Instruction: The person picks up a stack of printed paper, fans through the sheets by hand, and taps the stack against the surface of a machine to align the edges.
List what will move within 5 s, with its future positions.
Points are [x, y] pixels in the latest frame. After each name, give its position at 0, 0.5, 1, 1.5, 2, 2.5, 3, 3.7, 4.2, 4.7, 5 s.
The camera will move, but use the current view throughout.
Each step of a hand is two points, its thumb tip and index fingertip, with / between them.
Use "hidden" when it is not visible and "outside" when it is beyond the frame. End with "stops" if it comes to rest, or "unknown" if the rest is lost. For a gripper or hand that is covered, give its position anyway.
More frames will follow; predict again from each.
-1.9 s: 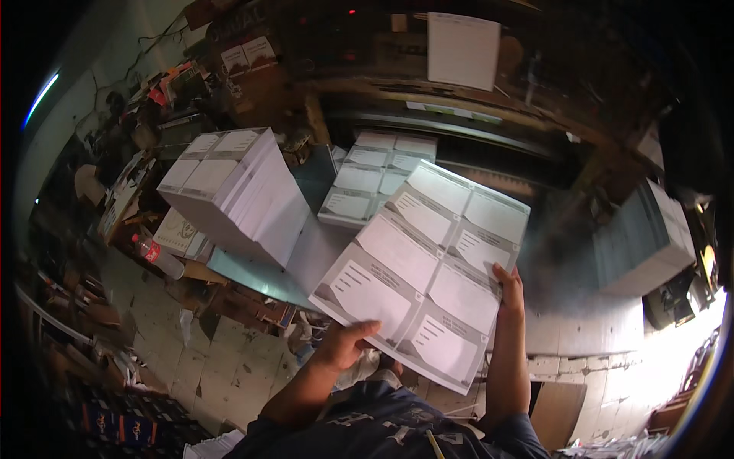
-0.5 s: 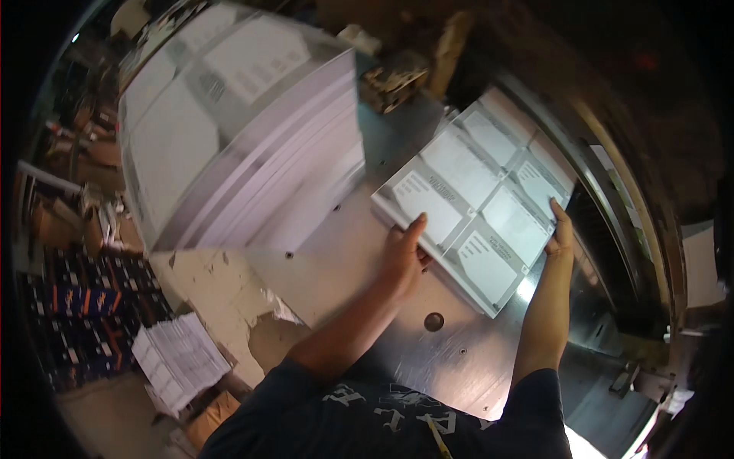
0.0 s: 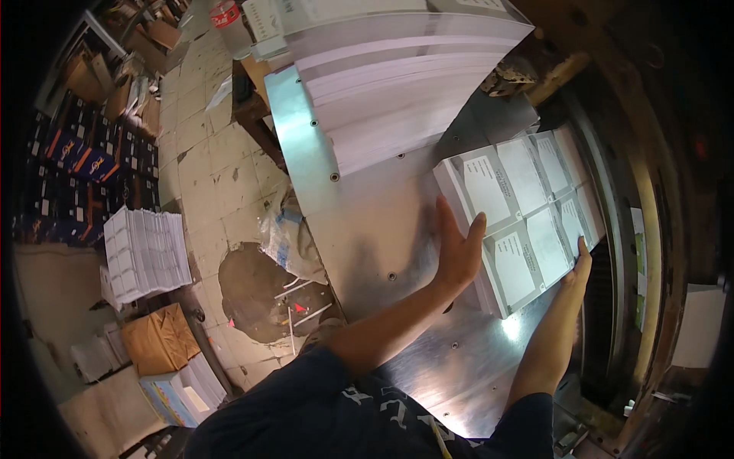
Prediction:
stack of printed sheets: [525, 215] [526, 214] [530, 212] [546, 217] [520, 192] [539, 218] [531, 216] [530, 212] [541, 208] [524, 206] [529, 208]
left hand: [483, 215]/[440, 193] [476, 213]/[441, 197] [462, 211]/[439, 195] [457, 194]/[468, 180] [433, 167]/[430, 173] [470, 174]/[478, 178] [484, 202]/[455, 209] [475, 202]/[460, 200] [458, 202]/[476, 211] [478, 195]/[468, 202] [478, 196]/[472, 201]
right hand: [581, 237]/[571, 232] [581, 234]/[569, 245] [586, 277]/[577, 254] [559, 286]/[542, 260] [464, 308]/[492, 298] [477, 305]/[492, 311] [485, 308]/[494, 301] [553, 285]/[516, 267] [570, 283]/[530, 259] [562, 241]/[549, 235] [565, 241]/[550, 237]

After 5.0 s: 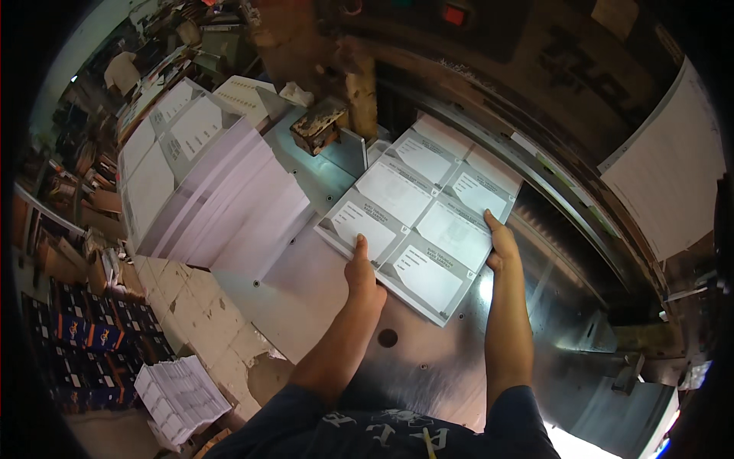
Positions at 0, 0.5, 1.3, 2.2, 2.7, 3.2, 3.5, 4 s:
stack of printed sheets: [427, 209] [427, 212] [424, 209] [421, 207] [427, 212] [410, 216] [410, 214] [401, 236]
left hand: [362, 235]/[370, 238] [360, 234]/[369, 234] [354, 244]/[365, 240] [361, 236]/[377, 247] [354, 234]/[379, 234] [333, 255]/[369, 244] [332, 260]/[373, 251] [284, 351]/[303, 346]
right hand: [487, 209]/[475, 214] [503, 266]/[500, 262] [499, 243]/[475, 228] [510, 289]/[497, 279] [493, 225]/[500, 214] [426, 180]/[433, 160] [359, 232]/[362, 203] [330, 348]/[345, 314]

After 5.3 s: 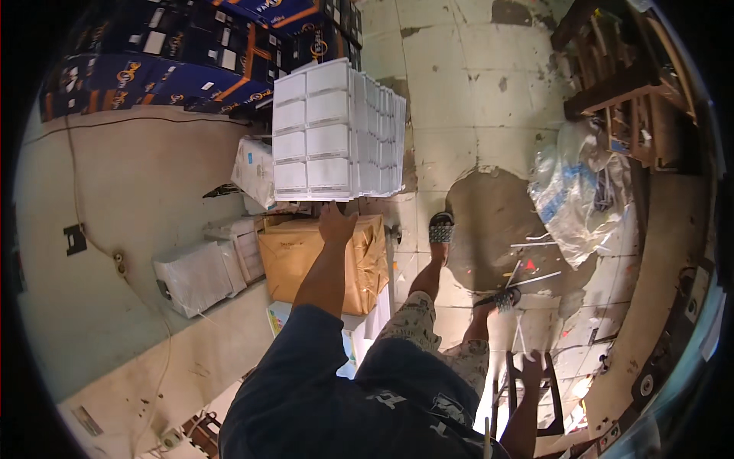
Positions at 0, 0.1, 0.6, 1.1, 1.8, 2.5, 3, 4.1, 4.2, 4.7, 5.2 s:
stack of printed sheets: [311, 130] [311, 130] [308, 122] [307, 124] [306, 124] [255, 123] outside hidden hidden [645, 431] hidden
left hand: [356, 214]/[332, 201] [356, 205]/[331, 189] [340, 198]/[325, 183] [340, 205]/[332, 181] [330, 201]/[328, 182] [240, 137]/[232, 131] unknown
right hand: [523, 359]/[532, 351] [495, 363]/[503, 357] [501, 348]/[505, 346] [494, 343]/[508, 330] [498, 345]/[513, 332] [519, 305]/[530, 291] [613, 334]/[632, 275] [572, 456]/[575, 448] [574, 456]/[577, 448] [620, 427]/[623, 402] [609, 456]/[602, 457]

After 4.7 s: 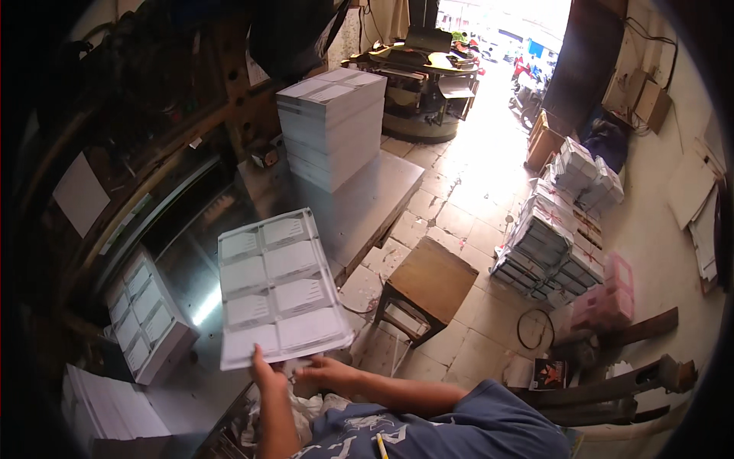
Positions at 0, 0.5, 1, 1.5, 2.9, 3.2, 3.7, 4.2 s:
stack of printed sheets: [273, 287] [244, 311] [259, 309] [268, 272] [253, 258] [251, 265] [263, 257] [233, 223]
left hand: [255, 344]/[259, 341] [200, 346]/[198, 337] [202, 337]/[202, 332] [217, 287]/[212, 291] [210, 283]/[209, 287] [218, 289]/[216, 291] [226, 279]/[217, 283] [194, 287]/[187, 283]
right hand: [302, 372]/[300, 372] [319, 273]/[329, 256] [301, 246]/[308, 236] [296, 219]/[300, 215] [289, 213]/[291, 210] [301, 220]/[294, 210] [287, 218]/[288, 208] [305, 201]/[302, 197]

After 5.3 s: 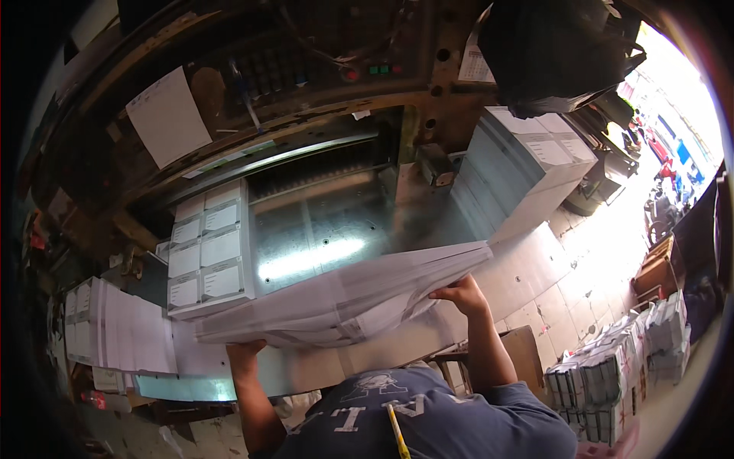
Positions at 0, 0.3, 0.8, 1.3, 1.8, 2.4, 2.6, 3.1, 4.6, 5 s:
stack of printed sheets: [350, 304] [344, 299] [341, 277] [356, 289] [355, 292] [350, 293] [345, 294] [335, 300] [344, 283] [346, 280]
left hand: [262, 339]/[245, 313] [254, 351]/[235, 315] [272, 322]/[260, 311] [264, 329]/[252, 304] [264, 325]/[251, 299] [264, 328]/[246, 302] [267, 327]/[250, 302] [270, 331]/[253, 308] [270, 319]/[258, 310] [260, 328]/[260, 325]
right hand: [432, 296]/[433, 268] [440, 298]/[445, 254] [415, 275]/[423, 262] [447, 284]/[446, 264] [447, 279]/[449, 252] [440, 277]/[442, 259] [442, 278]/[443, 263] [456, 282]/[452, 261] [440, 274]/[452, 255] [463, 280]/[464, 265]

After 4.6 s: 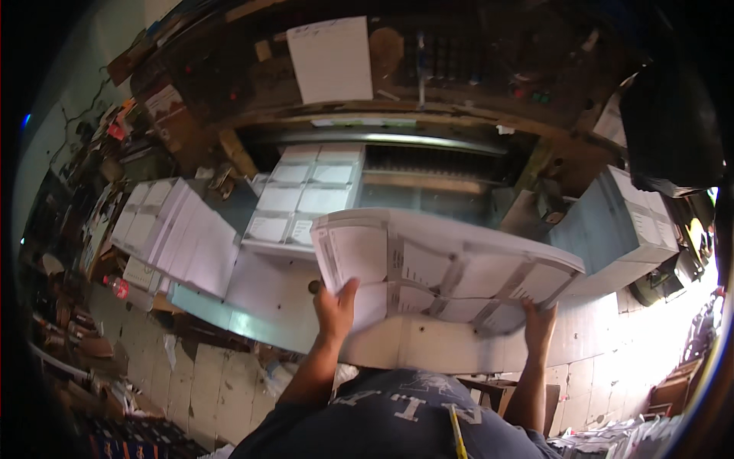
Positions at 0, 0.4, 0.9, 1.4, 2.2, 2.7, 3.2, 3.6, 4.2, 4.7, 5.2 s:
stack of printed sheets: [442, 278] [447, 276] [434, 297] [436, 293] [435, 302] [449, 296] [448, 305] [447, 284] [443, 289] [479, 286] [523, 253]
left hand: [358, 285]/[348, 272] [347, 289]/[346, 286] [355, 300]/[343, 268] [360, 302]/[351, 270] [352, 302]/[342, 275] [310, 257]/[305, 243] [303, 271]/[300, 238] [346, 293]/[327, 271] [334, 293]/[322, 265] [489, 299]/[502, 250] [491, 249]/[482, 210]
right hand: [523, 303]/[538, 290] [541, 316]/[546, 303] [539, 319]/[548, 293] [537, 318]/[549, 293] [533, 321]/[542, 303] [533, 321]/[540, 304] [534, 321]/[544, 305] [524, 303]/[530, 293] [517, 308]/[523, 288] [512, 300]/[515, 291] [549, 281]/[571, 257]

